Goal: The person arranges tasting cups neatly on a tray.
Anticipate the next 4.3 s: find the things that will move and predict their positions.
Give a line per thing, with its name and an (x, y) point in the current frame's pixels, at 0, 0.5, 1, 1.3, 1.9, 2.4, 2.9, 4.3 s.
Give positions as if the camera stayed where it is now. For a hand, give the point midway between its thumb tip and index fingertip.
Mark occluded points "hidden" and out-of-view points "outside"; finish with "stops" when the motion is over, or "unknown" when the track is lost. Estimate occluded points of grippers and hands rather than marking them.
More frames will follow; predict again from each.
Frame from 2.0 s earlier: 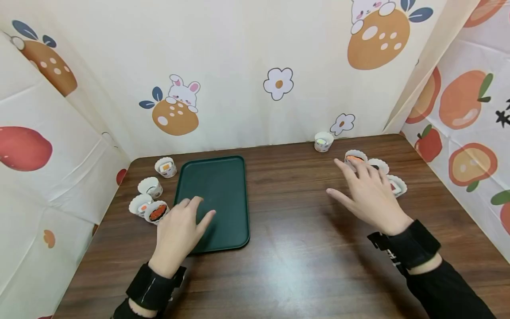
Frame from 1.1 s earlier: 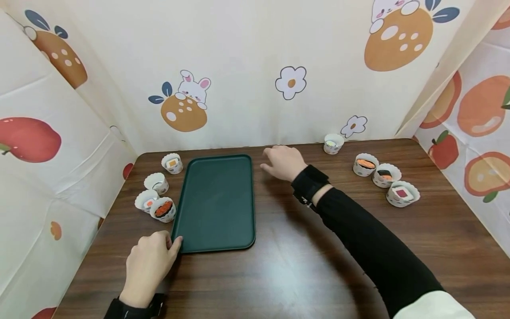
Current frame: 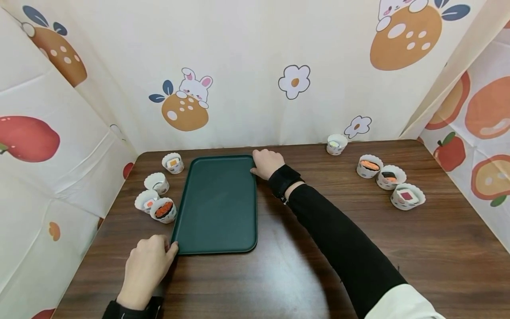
dark green tray: (218, 204) (225, 204) (236, 206) (244, 208) (263, 212) (278, 213) (286, 213) (297, 213)
left hand: (168, 255) (174, 247) (181, 240) (186, 232) (202, 215) (215, 199) (226, 187) (239, 181)
right hand: (254, 166) (262, 168) (277, 172) (287, 177) (313, 193) (337, 210) (349, 225) (361, 235)

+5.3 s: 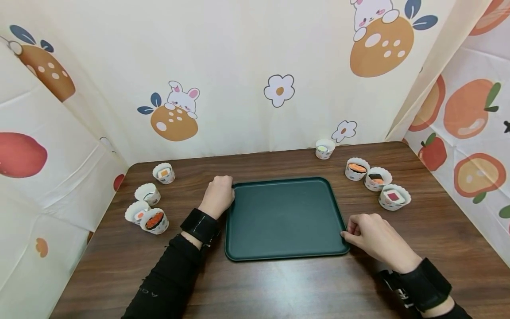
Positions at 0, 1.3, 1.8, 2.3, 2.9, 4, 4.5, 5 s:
paper cup with orange-centered square sushi: (164, 173) (164, 173) (165, 174) (166, 174) (167, 175) (183, 168) (199, 179) (221, 194)
left hand: (230, 189) (162, 160) (163, 168) (164, 170) (167, 170) (185, 166) (203, 177) (224, 191)
right hand: (348, 238) (337, 219) (335, 219) (336, 218) (336, 218) (325, 208) (313, 202) (301, 198)

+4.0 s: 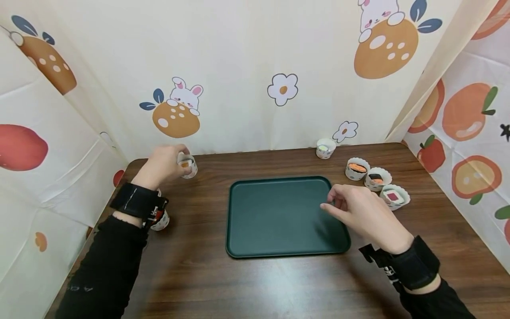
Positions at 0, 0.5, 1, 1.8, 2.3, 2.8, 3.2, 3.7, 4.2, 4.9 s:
paper cup with orange-centered square sushi: (186, 166) (203, 177) (225, 192) (252, 203) (263, 208) (266, 207) (269, 202) (274, 199) (277, 197) (280, 198)
left hand: (188, 163) (206, 175) (228, 189) (256, 201) (268, 208) (271, 206) (273, 202) (270, 200) stops
right hand: (327, 207) (315, 202) (303, 198) (287, 201) (278, 209) (275, 208) (277, 204) stops

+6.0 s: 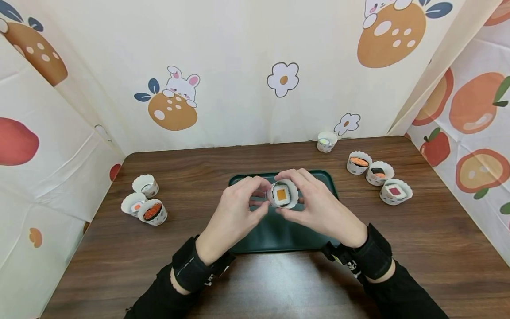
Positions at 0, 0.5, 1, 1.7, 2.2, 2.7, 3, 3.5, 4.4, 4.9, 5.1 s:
paper cup with orange-centered square sushi: (283, 195) (285, 198) (281, 199) (267, 191) (254, 185) (243, 182) stops
left hand: (271, 200) (274, 203) (258, 194) (226, 177) (223, 177) (224, 178) (224, 179) (225, 179) (227, 181) (229, 180) (232, 182)
right hand: (278, 196) (280, 199) (277, 201) (263, 192) (248, 186) (238, 183) (235, 181) (234, 181) (239, 179) (249, 178) (255, 179)

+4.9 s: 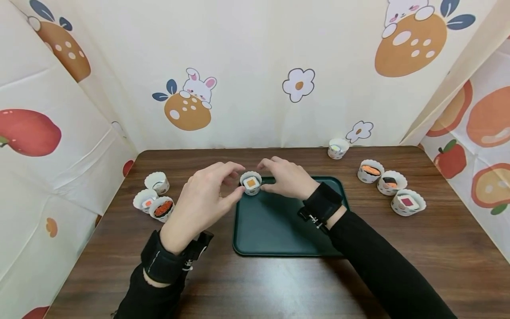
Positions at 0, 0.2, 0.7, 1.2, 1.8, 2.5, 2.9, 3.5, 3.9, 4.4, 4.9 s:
paper cup with small round sushi roll: (157, 183) (157, 183) (157, 183) (157, 183) (157, 183) (157, 183) (157, 183) (160, 182) (161, 182) (166, 179) (179, 174)
left hand: (243, 182) (246, 183) (259, 191) (267, 199) (234, 184) (166, 166) (159, 172) (158, 176) (159, 176) (165, 172) (179, 169)
right hand: (260, 180) (267, 181) (274, 189) (281, 201) (286, 207) (290, 207) (292, 205) stops

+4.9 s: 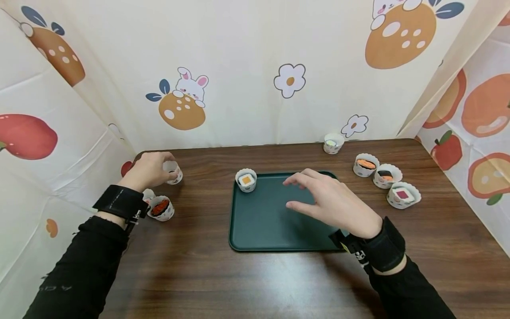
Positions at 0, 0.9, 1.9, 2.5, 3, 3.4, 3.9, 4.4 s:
paper cup with small round sushi roll: (172, 173) (206, 172) (245, 186) (269, 194) (273, 194) (276, 194) (275, 194) (275, 189)
left hand: (174, 168) (208, 169) (250, 184) (274, 193) (278, 193) (277, 198) (272, 194) (272, 189)

